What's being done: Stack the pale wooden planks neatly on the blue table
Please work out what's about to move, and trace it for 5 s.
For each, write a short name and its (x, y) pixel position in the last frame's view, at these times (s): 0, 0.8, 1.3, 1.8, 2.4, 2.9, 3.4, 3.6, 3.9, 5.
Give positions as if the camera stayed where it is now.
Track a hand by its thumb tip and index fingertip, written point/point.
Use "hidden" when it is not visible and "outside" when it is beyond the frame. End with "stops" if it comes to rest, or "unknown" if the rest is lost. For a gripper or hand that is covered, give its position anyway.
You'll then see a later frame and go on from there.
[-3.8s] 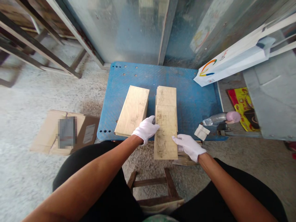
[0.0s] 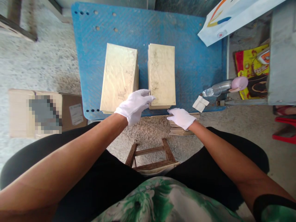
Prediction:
pale wooden plank: (162, 75) (162, 75) (163, 72) (165, 87) (169, 95) (184, 105) (163, 122) (160, 125) (162, 127) (159, 119)
right hand: (168, 117)/(167, 112) (172, 106)/(171, 102) (169, 107)/(168, 107) (171, 102)/(178, 111) (177, 95)/(176, 104) (200, 87)/(187, 90) (170, 131)/(165, 124) (163, 132)/(160, 125) (164, 132)/(164, 126) (166, 123)/(167, 120)

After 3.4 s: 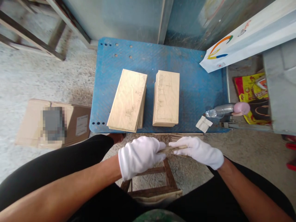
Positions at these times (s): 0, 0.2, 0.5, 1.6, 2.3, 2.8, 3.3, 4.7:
pale wooden plank: (170, 149) (166, 149) (167, 149) (163, 138) hidden hidden hidden hidden
pale wooden plank: (167, 97) (167, 97) (167, 97) (167, 97) (167, 97) (167, 97) (167, 98) (181, 140)
left hand: (166, 157)/(163, 153) (157, 150)/(155, 153) (161, 150)/(159, 151) unknown
right hand: (175, 154)/(169, 145) (167, 153)/(163, 145) (168, 153)/(167, 145) (169, 142)/(170, 139) (178, 123)/(177, 118) (177, 122)/(175, 117) (176, 125)/(174, 121) (197, 112)/(192, 114)

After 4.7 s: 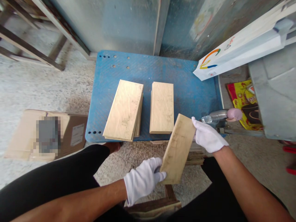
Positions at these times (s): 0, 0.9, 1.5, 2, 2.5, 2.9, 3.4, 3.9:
pale wooden plank: (178, 149) (167, 148) (163, 145) hidden hidden hidden hidden hidden
pale wooden plank: (162, 106) (162, 106) (162, 106) (162, 106) (162, 106) (164, 106) (163, 114) (163, 124)
left hand: (166, 174)/(167, 172) (160, 154)/(160, 153) (158, 148)/(156, 148) (161, 140)/(157, 142) (157, 131)/(153, 118) (159, 133)/(153, 119) (162, 149)/(154, 131) unknown
right hand: (192, 119)/(188, 122) (171, 154)/(169, 148) (167, 148)/(169, 145) (168, 139)/(170, 140) (177, 124)/(174, 120) (173, 125)/(170, 123) (172, 130)/(172, 133) (170, 131)/(176, 141)

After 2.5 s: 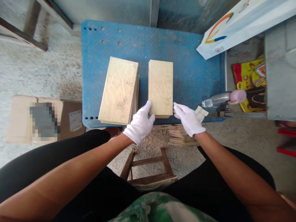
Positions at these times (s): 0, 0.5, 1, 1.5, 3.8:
pale wooden plank: (161, 88) (161, 88) (160, 96) (160, 107) (162, 131)
left hand: (154, 115)/(149, 101) (155, 117)/(149, 102) (159, 132)/(150, 115) unknown
right hand: (175, 107)/(172, 104) (170, 108)/(167, 107) (170, 113)/(169, 117) (167, 114)/(173, 125) (169, 136)/(170, 133)

